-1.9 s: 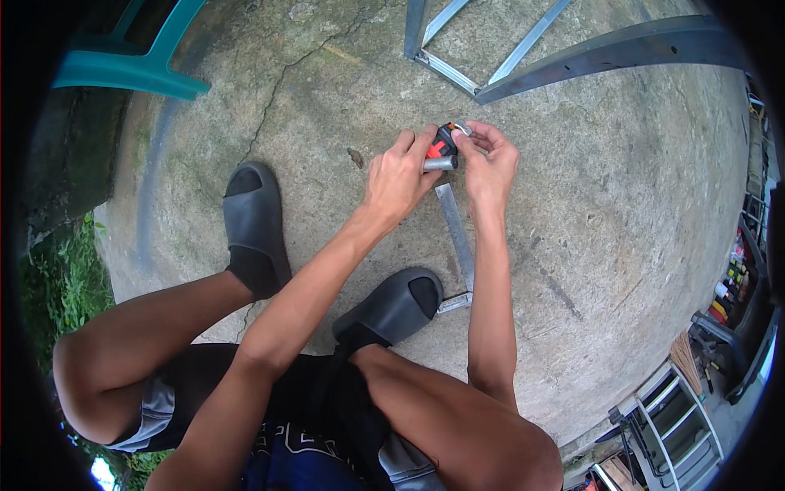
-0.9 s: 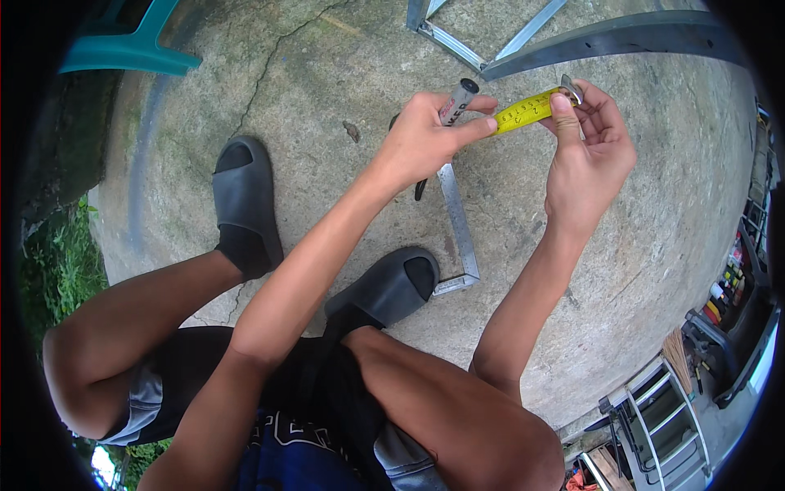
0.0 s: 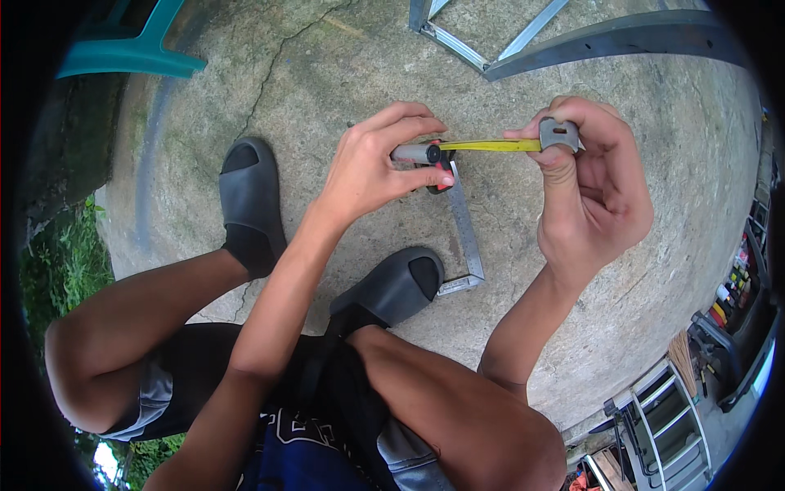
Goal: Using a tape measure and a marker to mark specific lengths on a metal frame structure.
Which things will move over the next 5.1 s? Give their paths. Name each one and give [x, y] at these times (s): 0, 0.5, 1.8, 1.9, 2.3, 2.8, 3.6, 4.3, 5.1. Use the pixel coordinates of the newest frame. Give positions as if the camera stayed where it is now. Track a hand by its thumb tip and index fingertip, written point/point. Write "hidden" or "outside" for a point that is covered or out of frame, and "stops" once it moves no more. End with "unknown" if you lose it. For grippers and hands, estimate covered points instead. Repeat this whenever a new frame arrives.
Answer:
black and red tape measure with yellow blade: [442, 168] [438, 156] [452, 145] [452, 144] [459, 152] [465, 152] stops
silver marker pen: [416, 153] [428, 147] [456, 72] [456, 71] [475, 71] [496, 61] [505, 49] stops
left hand: [441, 171]/[427, 122] [446, 179]/[433, 120] [500, 94]/[496, 93] [500, 93]/[497, 91] [509, 86]/[502, 82] [522, 80]/[514, 78] [533, 72]/[523, 74] [533, 71]/[512, 60] [537, 79]/[513, 55]
right hand: [525, 132]/[540, 102] [566, 99]/[583, 83] [557, 69]/[570, 59] [558, 67]/[572, 58] [554, 67]/[573, 55] [576, 64]/[624, 65] [582, 62]/[627, 57] [584, 62]/[623, 52] [585, 62]/[614, 54]

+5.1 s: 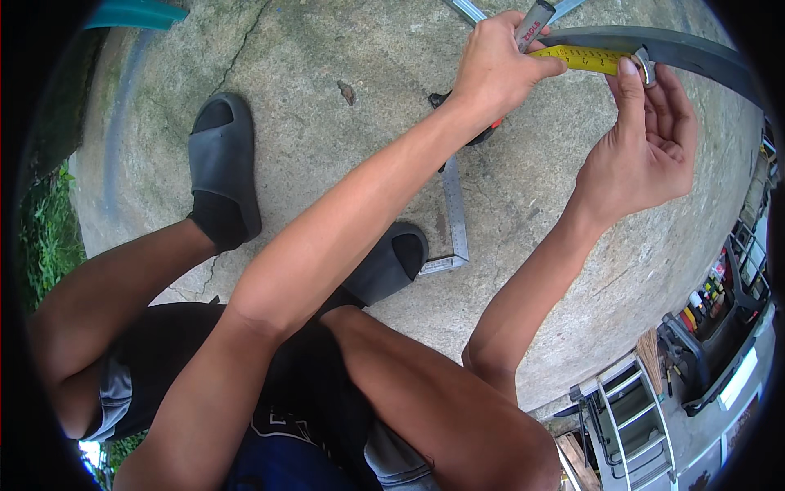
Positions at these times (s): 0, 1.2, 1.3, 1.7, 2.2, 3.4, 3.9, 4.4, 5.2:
black and red tape measure with yellow blade: [481, 130] [483, 131] [483, 131] [474, 132] [478, 131] [440, 107] [448, 117] [448, 116] [437, 105]
silver marker pen: [531, 26] [526, 25] [523, 26] [510, 22] [518, 21] [485, 66] [496, 70] [496, 63] [473, 44]
left hand: [563, 67]/[540, 38] [558, 46]/[544, 45] [556, 46]/[542, 45] [551, 42]/[537, 45] [552, 43]/[547, 50] [525, 44]/[532, 46] [542, 51]/[543, 43] [539, 45]/[544, 42] [523, 34]/[528, 31]
right hand: [628, 66]/[658, 67] [635, 78]/[656, 73] [644, 86]/[661, 81] [610, 81]/[631, 71] [562, 56]/[569, 42] [565, 55]/[573, 42] [566, 53]/[573, 39] [566, 54]/[573, 40] [562, 51]/[566, 36]

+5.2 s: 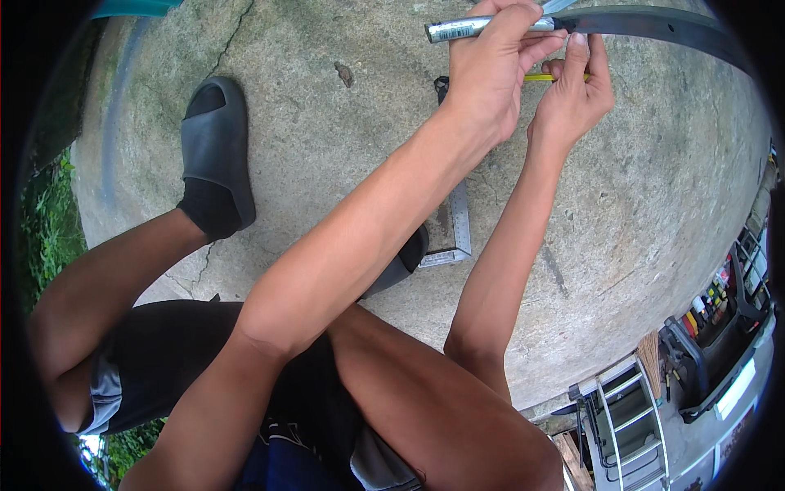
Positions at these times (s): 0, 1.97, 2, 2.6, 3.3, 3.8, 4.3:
black and red tape measure with yellow blade: [444, 91] [487, 85] [489, 82] [495, 74] [510, 54] [510, 52] [526, 33]
silver marker pen: [485, 27] [467, 100] [468, 98] [489, 87] [507, 72] [505, 66] [520, 52]
left hand: [539, 19]/[543, 16] [482, 116]/[471, 81] [484, 114]/[472, 81] [491, 94]/[477, 73] [491, 81]/[492, 56] [505, 72]/[496, 50] [500, 43]/[504, 31]
right hand: [579, 40]/[582, 26] [541, 50]/[554, 49] [541, 51]/[554, 48] [563, 47]/[579, 47] [562, 47]/[587, 46] [556, 43]/[588, 45] [550, 35]/[598, 40]

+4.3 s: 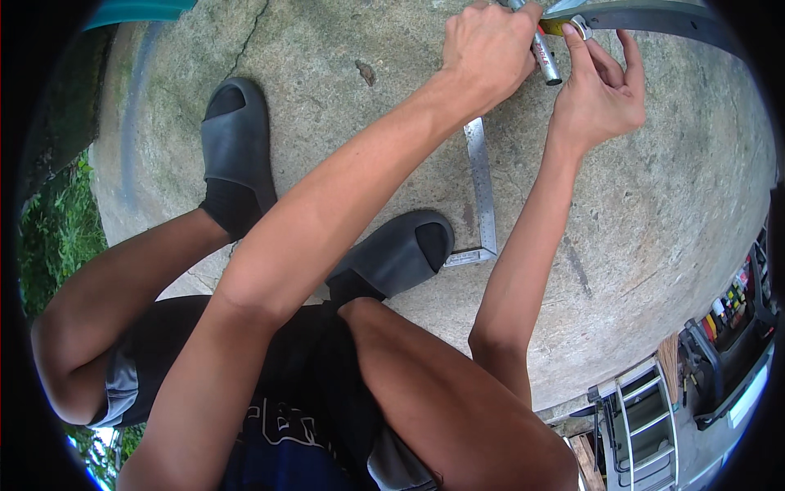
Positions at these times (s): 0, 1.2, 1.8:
black and red tape measure with yellow blade: [545, 27] [526, 49] [506, 98]
silver marker pen: [540, 47] [511, 60] [394, 23]
left hand: [519, 37]/[522, 25] [522, 73]/[524, 42] [430, 1]/[429, 6]
right hand: [569, 29]/[617, 33] [593, 58]/[632, 59] [585, 120]/[591, 109]

